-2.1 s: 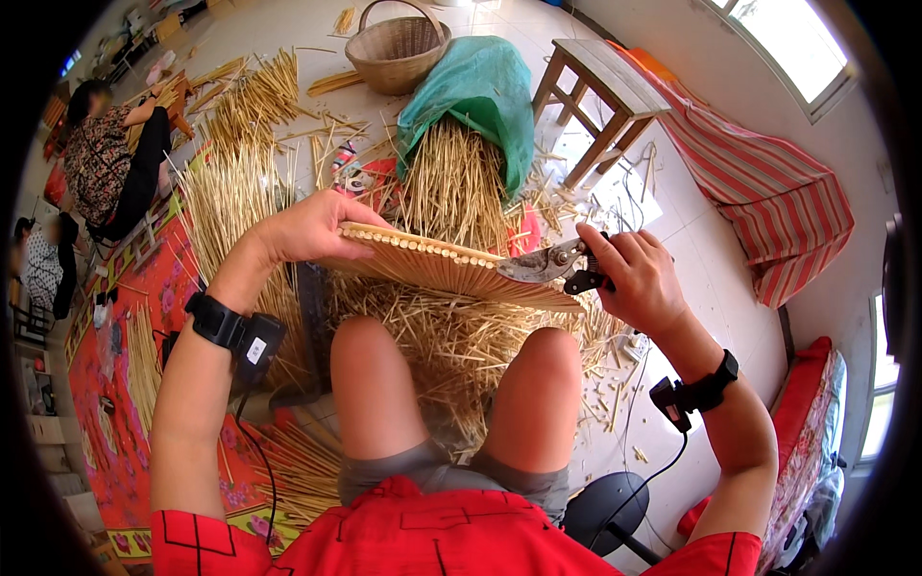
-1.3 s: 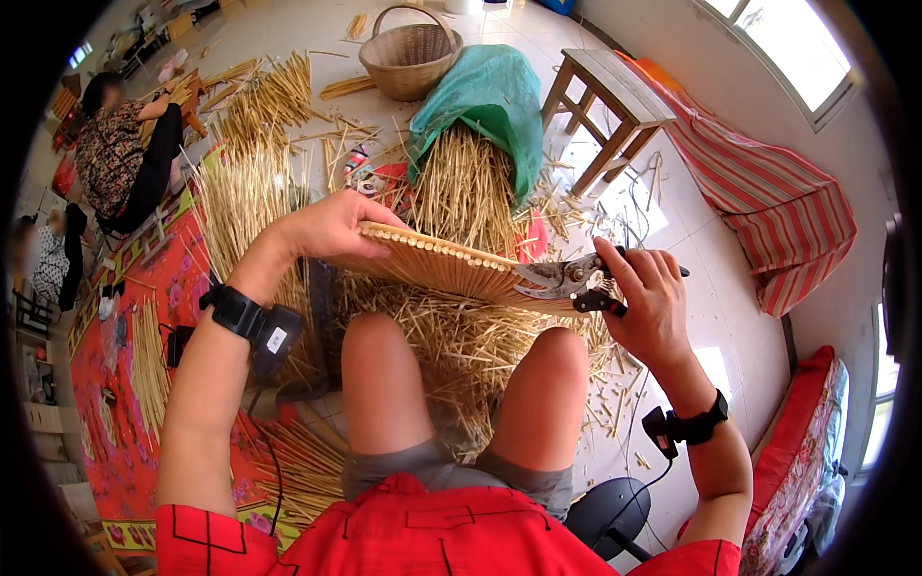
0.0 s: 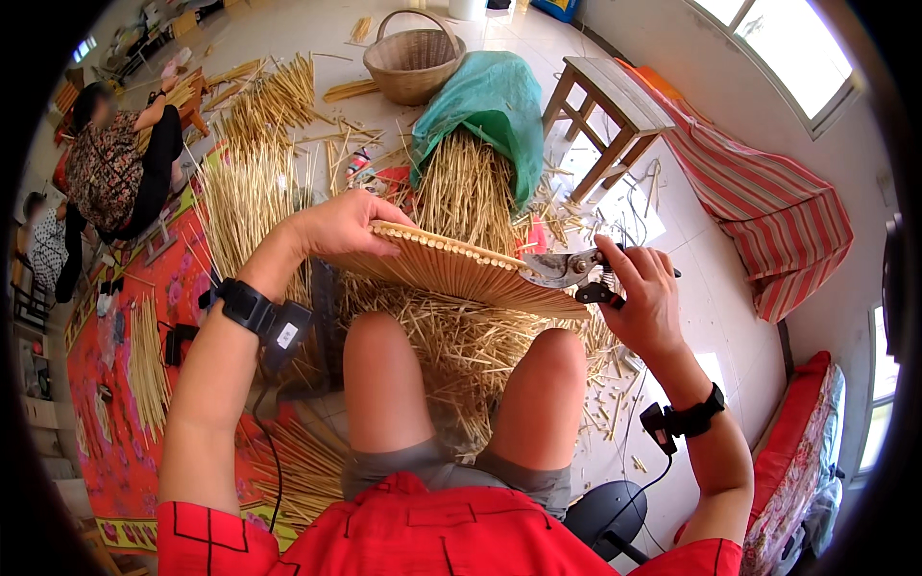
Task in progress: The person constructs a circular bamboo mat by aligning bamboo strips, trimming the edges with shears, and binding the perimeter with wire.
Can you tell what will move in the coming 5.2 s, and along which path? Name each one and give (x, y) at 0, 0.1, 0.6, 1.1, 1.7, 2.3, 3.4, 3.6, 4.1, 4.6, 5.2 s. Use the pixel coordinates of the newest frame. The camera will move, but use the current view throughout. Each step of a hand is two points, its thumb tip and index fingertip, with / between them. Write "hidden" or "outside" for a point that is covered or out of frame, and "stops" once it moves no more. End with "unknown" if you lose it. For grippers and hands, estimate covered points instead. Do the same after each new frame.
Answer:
round bamboo mat: (455, 271) (454, 270) (453, 270) (455, 272) (453, 275) (450, 276) (504, 144) (449, 116) (382, 281) (394, 312) (389, 317)
black-handled metal shears: (588, 271) (581, 270) (574, 269) (576, 265) (572, 274) (564, 269) (652, 374) (632, 367) (573, 413) (555, 411) (526, 409)
left hand: (395, 257)/(418, 236) (396, 257)/(419, 237) (396, 256)/(417, 237) (397, 258)/(419, 238) (397, 263)/(419, 243) (396, 263)/(417, 242) (397, 67)/(409, 53) (259, 83)/(283, 75) (218, 316)/(234, 305) (238, 339)/(254, 332) (230, 357)/(250, 354)
right hand: (611, 292)/(604, 237) (608, 291)/(598, 237) (602, 290)/(588, 235) (608, 277)/(586, 231) (604, 289)/(588, 236) (597, 281)/(578, 235) (636, 373)/(644, 363) (616, 365)/(622, 359) (559, 427)/(577, 404) (543, 425)/(562, 400) (516, 419)/(530, 391)

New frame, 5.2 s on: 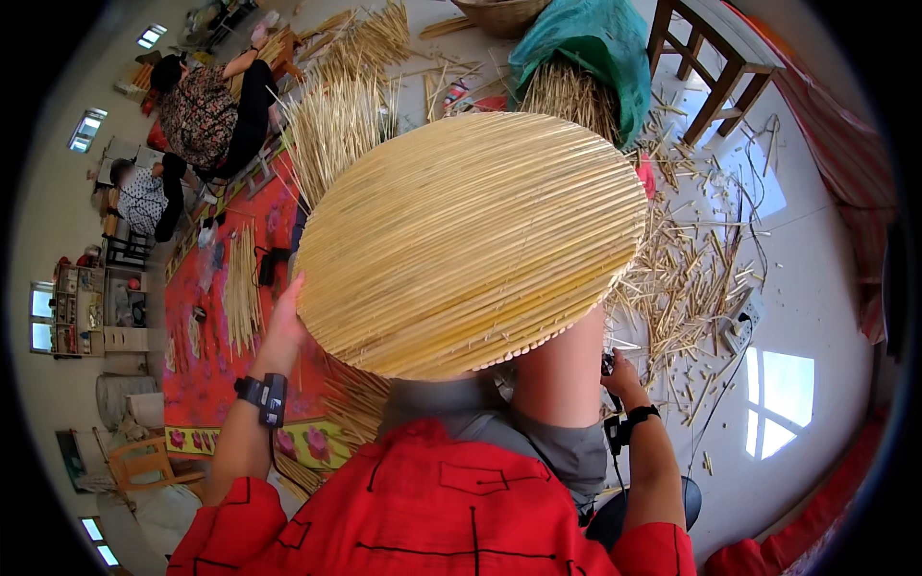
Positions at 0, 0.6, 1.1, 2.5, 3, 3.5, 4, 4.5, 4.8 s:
round bamboo mat: (468, 242) (470, 242) (447, 240) (440, 231) (441, 232) (440, 234) (451, 240) (444, 233) (448, 230)
left hand: (299, 272)/(321, 270) (305, 275)/(327, 272) (319, 281)/(339, 273) (310, 278)/(328, 267) (310, 276)/(327, 265) (313, 269)/(329, 260) (319, 240)/(338, 235) (405, 353)/(405, 320) (429, 387)/(431, 336)
right hand: (594, 376)/(616, 347) (637, 305)/(631, 312) (505, 349)/(496, 354) (503, 376)/(497, 374) (503, 373)/(499, 372) (592, 319)/(571, 303) (571, 341)/(564, 319) (550, 348)/(555, 321) (549, 347)/(580, 314)

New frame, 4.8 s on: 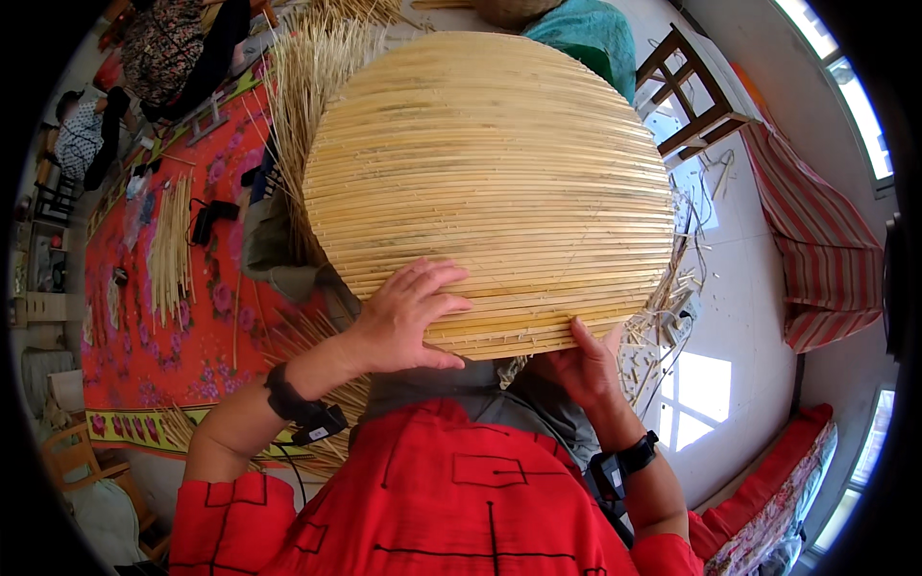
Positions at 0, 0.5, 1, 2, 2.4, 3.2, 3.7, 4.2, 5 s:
round bamboo mat: (487, 196) (491, 192) (489, 195) (489, 197) (492, 195) (490, 219) (490, 218) (487, 214) (529, 155)
left hand: (456, 360)/(466, 304) (456, 355)/(466, 308) (453, 351)/(467, 306) (467, 365)/(474, 306) (468, 356)/(472, 307) (437, 339)/(478, 293) (438, 317)/(484, 269) (442, 314)/(486, 265) (510, 149)/(540, 113)
right hand: (576, 321)/(590, 293) (574, 322)/(586, 294) (573, 325)/(587, 300) (576, 322)/(585, 294) (573, 322)/(582, 297) (580, 372)/(566, 367) (532, 334)/(528, 319) (533, 334)/(526, 321) (625, 233)/(632, 202)

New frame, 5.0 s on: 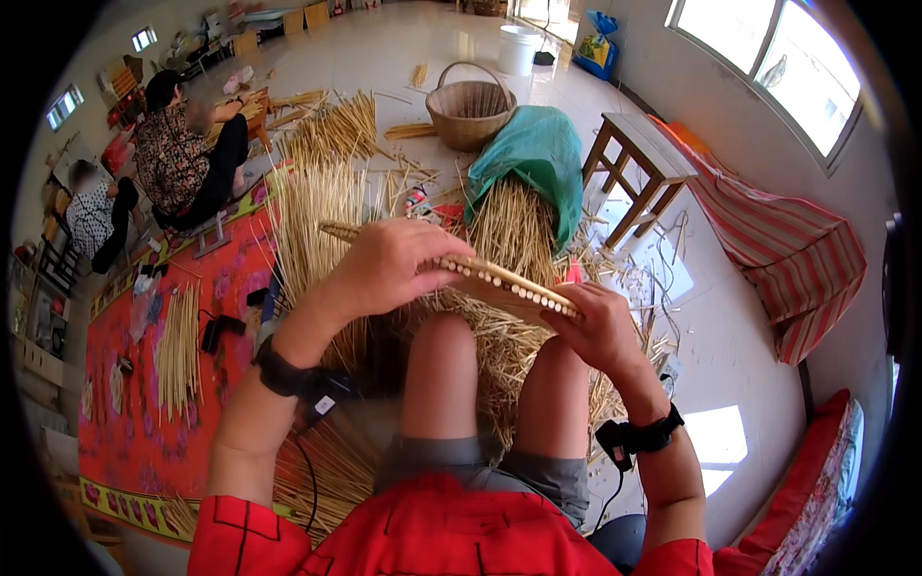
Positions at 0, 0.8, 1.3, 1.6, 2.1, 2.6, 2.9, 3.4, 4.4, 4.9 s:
round bamboo mat: (468, 278) (454, 254) (457, 231) (436, 152) (415, 138) (445, 233) (450, 237) (439, 271) (471, 329) (471, 342)
left hand: (452, 278)/(467, 251) (403, 200)/(429, 163) (326, 174)/(302, 117) (291, 278)/(262, 250) (270, 297)/(288, 291) (297, 318)/(304, 302) (297, 309)/(305, 292) (271, 281)/(293, 277) (318, 293)/(336, 297) (311, 321)/(342, 314)
right hand: (552, 318)/(553, 294) (547, 241)/(555, 215) (551, 202)/(560, 180) (594, 129)/(599, 121) (645, 132)/(630, 128) (647, 252)/(635, 246) (651, 265)/(634, 261) (636, 256)/(614, 255) (625, 330)/(611, 343) (645, 334)/(625, 334)

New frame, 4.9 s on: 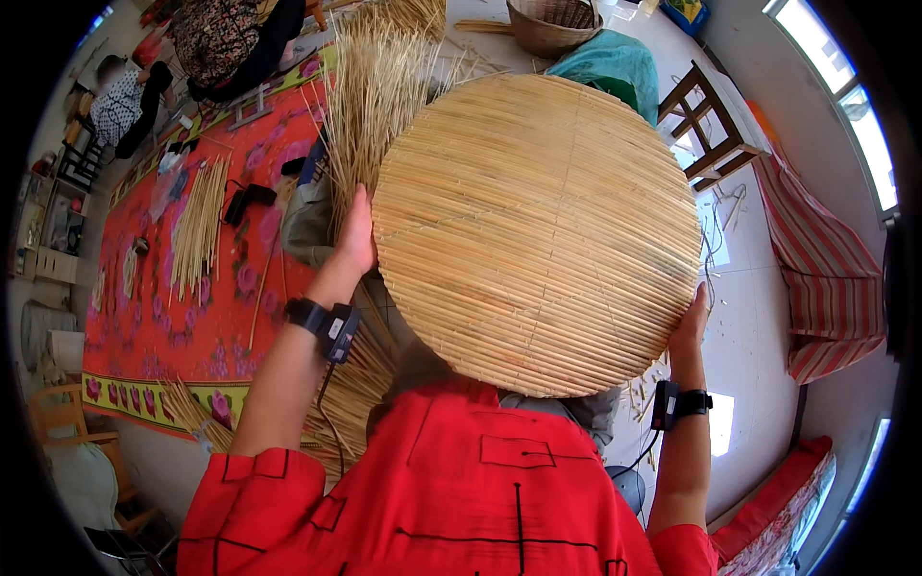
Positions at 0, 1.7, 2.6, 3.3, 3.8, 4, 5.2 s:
round bamboo mat: (534, 235) (567, 220) (569, 158) (638, 34) (683, 30) (705, 10) (579, 104)
left hand: (360, 182)/(395, 181) (410, 170)/(433, 170) (361, 168)/(387, 164) (386, 103)/(397, 106) (434, 79)/(445, 81) (473, 57)/(459, 57) (417, 85)/(447, 66)
right hand: (702, 282)/(680, 275) (708, 315)/(690, 307) (722, 273)/(701, 259) (811, 188)/(802, 178) (846, 211)/(837, 201) (841, 203)/(842, 202) (711, 225)/(778, 190)

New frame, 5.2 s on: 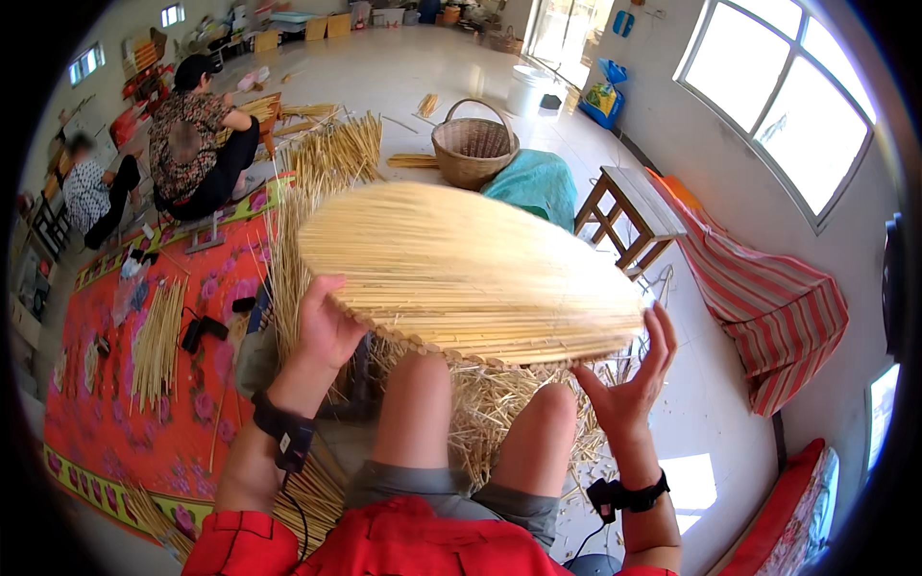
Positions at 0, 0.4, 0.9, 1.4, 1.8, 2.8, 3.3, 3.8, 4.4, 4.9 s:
round bamboo mat: (468, 276) (416, 251) (413, 272) (426, 259) (426, 261) (395, 353) stops
left hand: (336, 278)/(361, 253) (304, 307)/(315, 269) (276, 340)/(298, 301) (294, 346)/(309, 294) (309, 352)/(324, 303) (415, 433)/(435, 392) (425, 431)/(440, 384) unknown
right hand: (589, 358)/(648, 311) (512, 344)/(488, 341) (478, 373)/(457, 358) (493, 385)/(472, 364) (471, 380)/(457, 353) (481, 419)/(469, 401) (499, 399)/(503, 395) (503, 397)/(506, 399) (502, 402)/(502, 396) (499, 405)/(501, 395)

